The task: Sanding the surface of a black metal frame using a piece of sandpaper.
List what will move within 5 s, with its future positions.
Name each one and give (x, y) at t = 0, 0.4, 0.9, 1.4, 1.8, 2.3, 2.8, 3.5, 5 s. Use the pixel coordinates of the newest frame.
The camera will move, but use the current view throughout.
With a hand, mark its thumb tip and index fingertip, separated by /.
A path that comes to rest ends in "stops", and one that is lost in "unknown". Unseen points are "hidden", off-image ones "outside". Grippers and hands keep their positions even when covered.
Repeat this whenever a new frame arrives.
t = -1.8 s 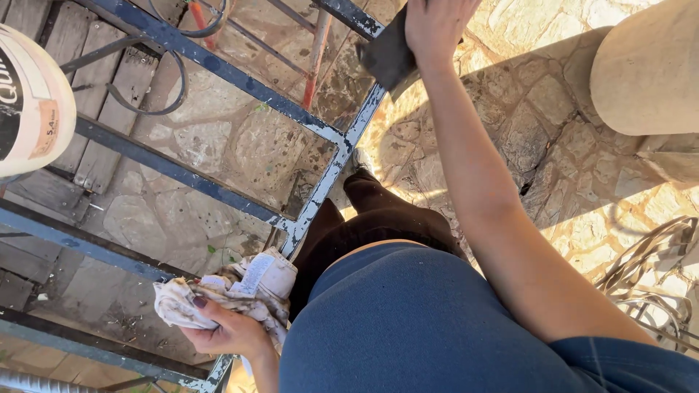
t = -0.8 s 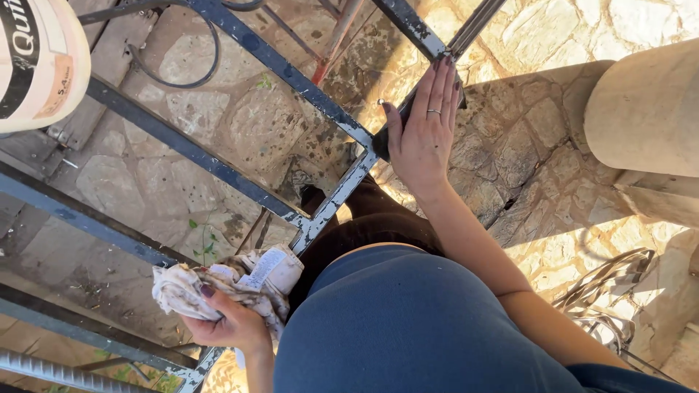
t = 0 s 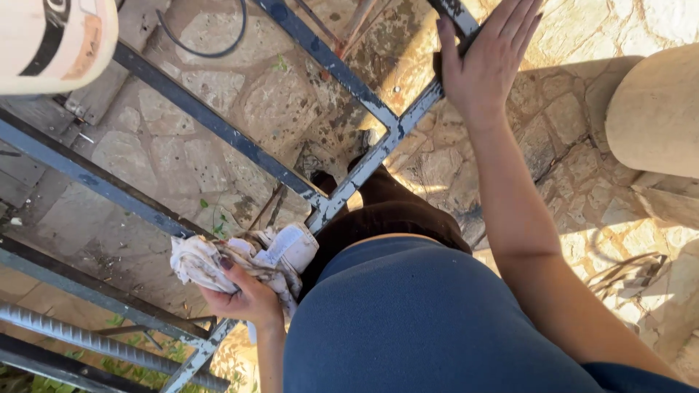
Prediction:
black sandpaper sheet: (470, 49) (464, 63) (443, 101) (445, 96) (446, 93) (450, 89) (431, 114) (424, 121) (481, 34)
stained white rag: (245, 264) (244, 263) (239, 270) (236, 270) (228, 267) (236, 267) (235, 268) (246, 263) (245, 261)
left hand: (225, 263)/(198, 256) (226, 270)/(199, 265) (219, 275)/(187, 274) (210, 276)/(176, 277) (205, 271)/(170, 269) (214, 271)/(181, 271) (217, 271)/(185, 270) (230, 265)/(196, 262) (225, 259)/(211, 252)
right hand: (433, 33)/outside (415, 54)/(502, 15) (404, 88)/(481, 44) unknown

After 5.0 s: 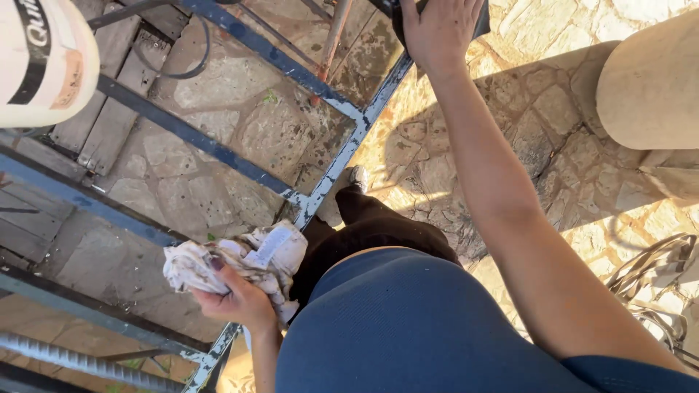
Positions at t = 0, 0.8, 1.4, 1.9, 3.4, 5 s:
black sandpaper sheet: (437, 20) (364, 87) (398, 50) (391, 52) (421, 20) (424, 30)
stained white rag: (237, 264) (219, 250) (228, 247) (230, 245) (232, 246) (231, 260)
left hand: (216, 262)/(204, 258) (208, 249)/(182, 243) (212, 245)/(184, 243) (210, 244)/(190, 242) (213, 244)/(184, 240) (211, 256)/(188, 251)
right hand: outside (326, 56)/(391, 7) (353, 23)/outside (340, 24)/outside outside outside

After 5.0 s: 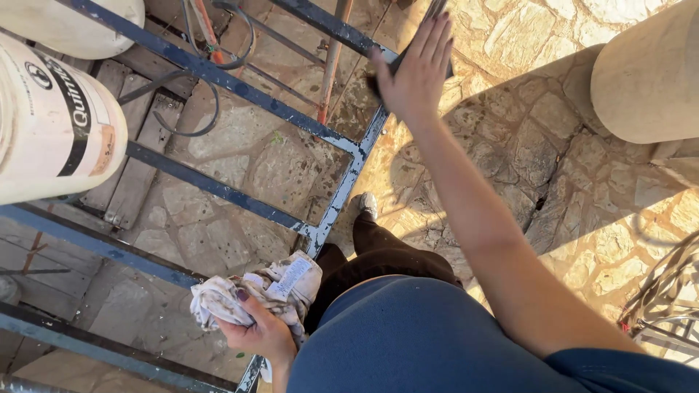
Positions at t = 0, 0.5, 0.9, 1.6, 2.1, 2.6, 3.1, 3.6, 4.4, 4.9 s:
black sandpaper sheet: (406, 70) (394, 65) (406, 62) (386, 96) (376, 141) (415, 78) (389, 141) (424, 60) (388, 90) (380, 107)
left hand: (240, 292)/(219, 290) (239, 290)/(211, 290) (242, 292)/(214, 291) (242, 292)/(215, 292) (244, 294)/(215, 296) (250, 305)/(229, 308) unknown
right hand: (375, 40)/(434, 10) (356, 67)/(414, 26) (358, 61)/(418, 22) (339, 95)/(396, 49) (343, 121)/(403, 73) (374, 79)/(439, 38) (350, 131)/(412, 78) (379, 50)/(442, 13) (360, 73)/(412, 31) (345, 99)/(398, 53)

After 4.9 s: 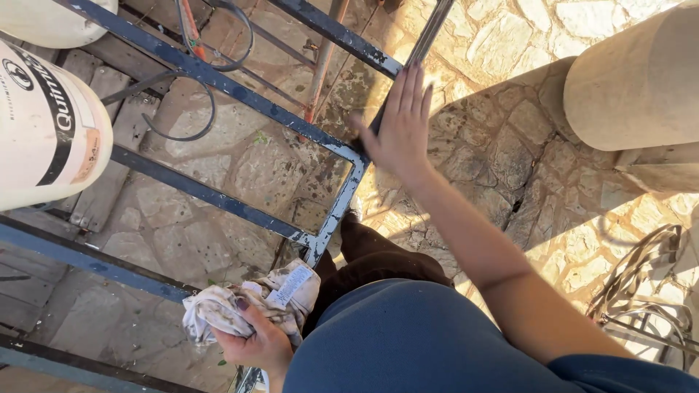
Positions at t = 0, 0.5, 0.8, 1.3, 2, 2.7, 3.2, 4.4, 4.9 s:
black sandpaper sheet: (384, 120) (402, 88) (418, 67) (379, 133) (383, 106) (372, 121) (412, 52) (365, 156) (393, 92)
right hand: (351, 112)/(403, 67) (365, 68)/(422, 31) (377, 43)/(437, 14) (340, 124)/(396, 80) (348, 99)/(402, 61) (342, 98)/(397, 55) (373, 20)/outside (334, 146)/(384, 98) (352, 82)/(403, 43)

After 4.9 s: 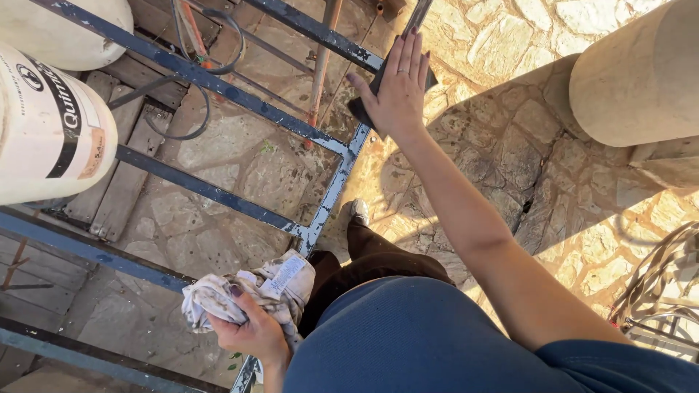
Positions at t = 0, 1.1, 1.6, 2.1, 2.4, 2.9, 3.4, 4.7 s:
black sandpaper sheet: (389, 92) (385, 87) (366, 129) (377, 122) (376, 143) (394, 108) (379, 128) (371, 111)
stained white rag: (249, 293) (254, 286) (256, 295) (251, 298) (250, 303) (241, 315) (238, 320) (238, 324)
left hand: (235, 293)/(220, 297) (243, 285)/(223, 286) (241, 286)/(223, 291) (235, 294)/(223, 300) (232, 299)/(223, 304) (224, 313)/(202, 317) (225, 324)/(194, 335) (226, 325)/(199, 338)
right hand: (349, 83)/(398, 45) (343, 98)/(386, 51) (335, 140)/(367, 79) (358, 180)/(360, 110) (373, 189)/(368, 120) (381, 165)/(375, 100) (372, 175)/(365, 112) (366, 172)/(363, 117)

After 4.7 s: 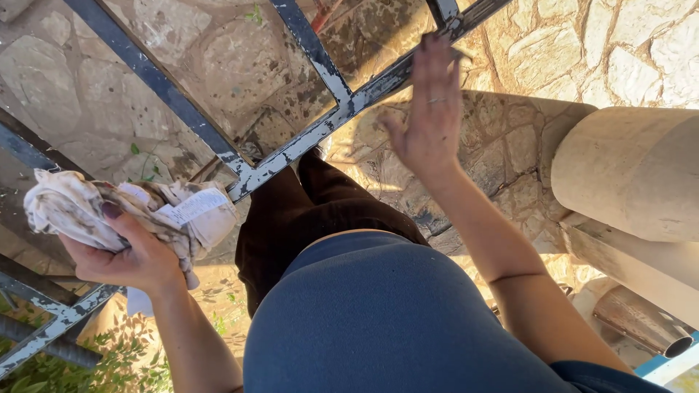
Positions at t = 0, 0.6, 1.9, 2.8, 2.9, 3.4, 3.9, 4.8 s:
black sandpaper sheet: (426, 63) (431, 71) (451, 45) (420, 73) (439, 61) (415, 72) (408, 86) (417, 80)
stained white rag: (129, 218) (137, 211) (122, 213) (116, 222) (112, 222) (119, 225) (121, 217) (125, 218)
left hand: (111, 212)/(62, 212) (114, 212)/(65, 213) (100, 206)/(55, 194) (94, 222)/(40, 231) (93, 224)/(39, 236) (91, 224)/(37, 229) (99, 219)/(57, 232) (108, 218)/(58, 233)
right hand: (376, 128)/(412, 64) (378, 105)/(427, 44) (422, 86)/(451, 20) (397, 126)/(420, 59) (414, 100)/(450, 35) (376, 124)/(408, 50) (375, 128)/(406, 64) (390, 114)/(420, 48)

